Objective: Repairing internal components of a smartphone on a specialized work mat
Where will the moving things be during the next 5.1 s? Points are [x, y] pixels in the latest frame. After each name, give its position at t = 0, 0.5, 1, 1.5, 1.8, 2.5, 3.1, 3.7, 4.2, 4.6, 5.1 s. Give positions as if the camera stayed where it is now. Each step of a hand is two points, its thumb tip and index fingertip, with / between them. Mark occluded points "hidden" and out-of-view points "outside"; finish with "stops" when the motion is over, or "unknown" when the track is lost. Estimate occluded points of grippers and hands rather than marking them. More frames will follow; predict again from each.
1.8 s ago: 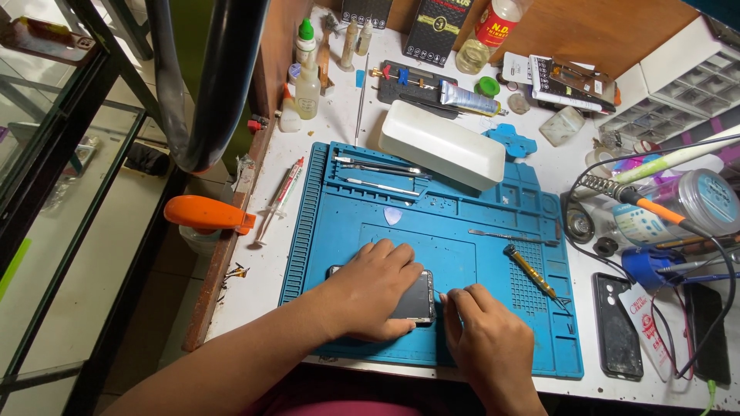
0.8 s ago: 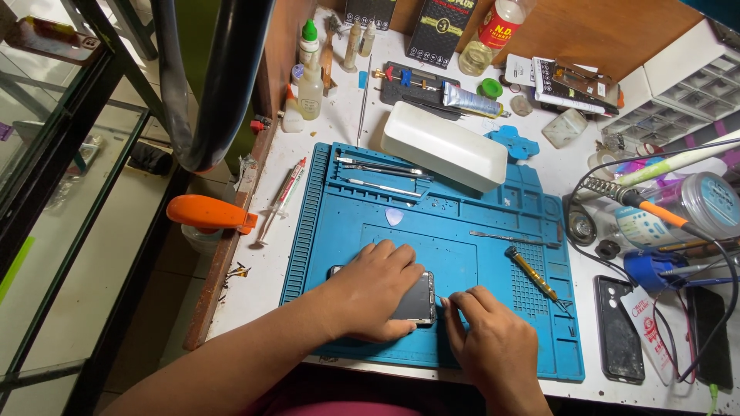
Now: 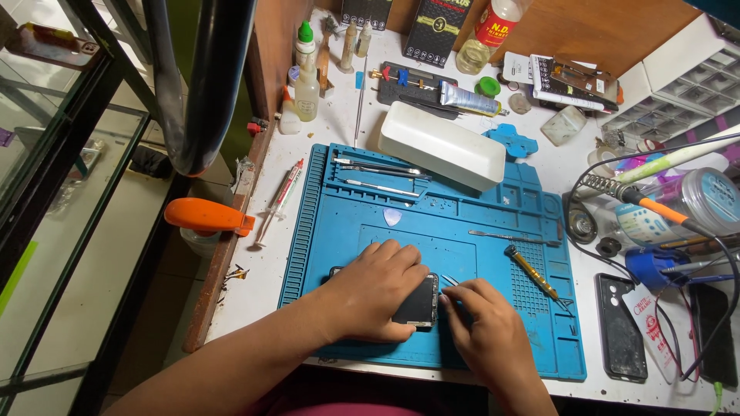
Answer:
right hand: [443, 302]/[444, 295] [440, 303]/[437, 305] [435, 298]/[447, 309] [435, 296]/[452, 305] [449, 288]/[451, 292] [444, 300]/[433, 290] [442, 311]/[433, 305] [442, 300]/[436, 302] [438, 310]/[434, 310] [434, 310]/[430, 301] [439, 312]/[436, 303]

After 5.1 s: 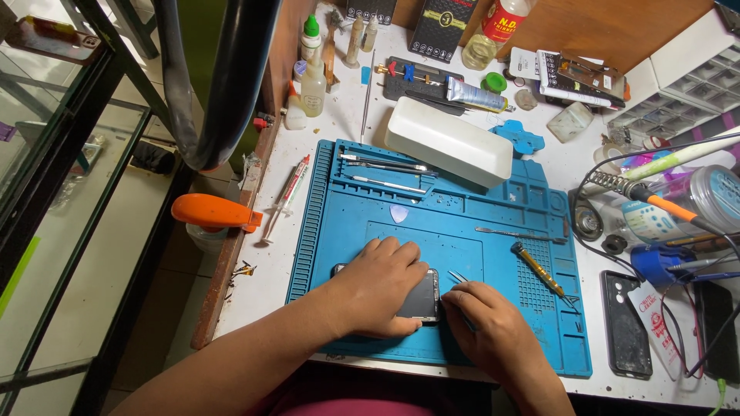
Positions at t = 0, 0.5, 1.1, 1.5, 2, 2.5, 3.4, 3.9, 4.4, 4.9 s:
metal tweezers: [469, 289] [470, 289] [470, 288] [470, 288] [478, 297] [480, 294] [489, 289] stops
right hand: [447, 308]/[443, 299] [448, 304]/[443, 293] [443, 306]/[438, 296] [445, 305]/[438, 294] [467, 304]/[464, 291] [461, 299]/[465, 291] [456, 292]/[449, 284] stops

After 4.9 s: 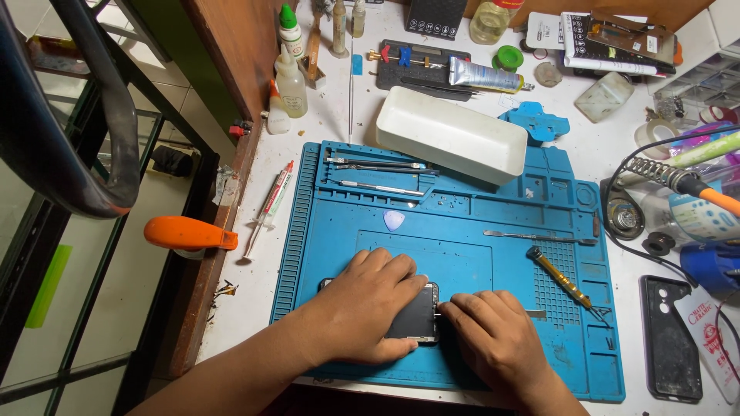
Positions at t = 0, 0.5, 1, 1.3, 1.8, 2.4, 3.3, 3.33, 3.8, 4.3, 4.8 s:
metal tweezers: [490, 313] [489, 315] [490, 317] [489, 317] [491, 318] [490, 318] [493, 329] [494, 329] [513, 306] stops
left hand: [417, 347]/[425, 286] [416, 346]/[425, 284] [416, 348]/[425, 285] [415, 347]/[422, 286] [415, 347]/[425, 285] [416, 348]/[426, 285] [430, 350]/[431, 315] [431, 348]/[431, 319] [426, 323]/[435, 307] [432, 307]/[433, 311] [449, 308]/[441, 311]
right hand: [450, 317]/[444, 307] [448, 320]/[443, 310] [450, 318]/[444, 308] [450, 320]/[444, 309] [450, 321]/[445, 311] [450, 324]/[445, 312] [456, 345]/[445, 327] [457, 345]/[447, 327] [493, 296]/[488, 280] [495, 296]/[491, 276] [499, 299]/[494, 279]

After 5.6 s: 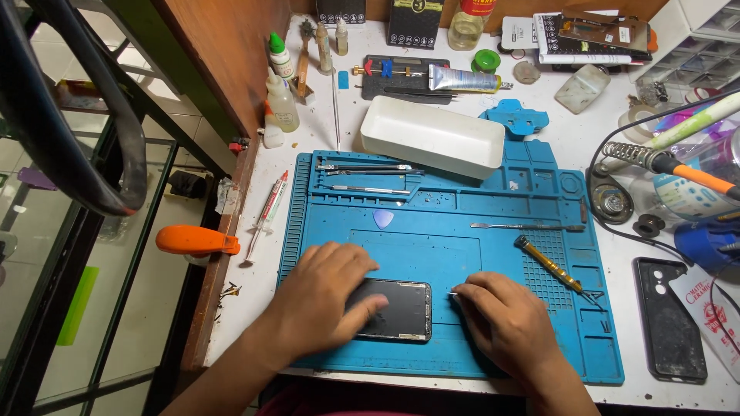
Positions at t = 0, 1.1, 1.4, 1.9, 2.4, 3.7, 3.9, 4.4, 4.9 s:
metal tweezers: [486, 307] [485, 298] [484, 298] [483, 296] stops
left hand: [384, 302]/[378, 272] [411, 345]/[398, 278] stops
right hand: [457, 302]/[456, 289] [443, 305]/[439, 293] stops

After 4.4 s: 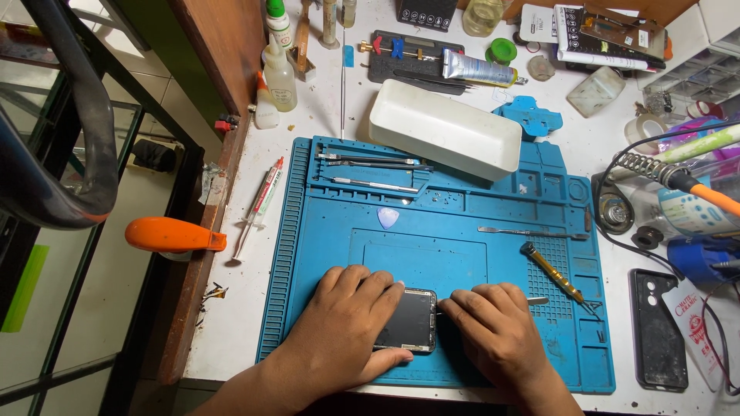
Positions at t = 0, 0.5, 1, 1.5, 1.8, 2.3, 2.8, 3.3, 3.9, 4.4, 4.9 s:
metal tweezers: [491, 306] [489, 304] [493, 298] [505, 309] [508, 313] [506, 316] hidden hidden hidden [493, 297] [491, 295]
right hand: [449, 316]/[446, 302] [449, 314]/[442, 303] [465, 296]/[462, 273] [428, 308]/[438, 316] [429, 302]/[443, 316] [439, 296]/[442, 306] [429, 312]/[434, 308] [433, 303]/[436, 314] [430, 312]/[435, 305] [434, 301]/[436, 313] [435, 305]/[445, 316]

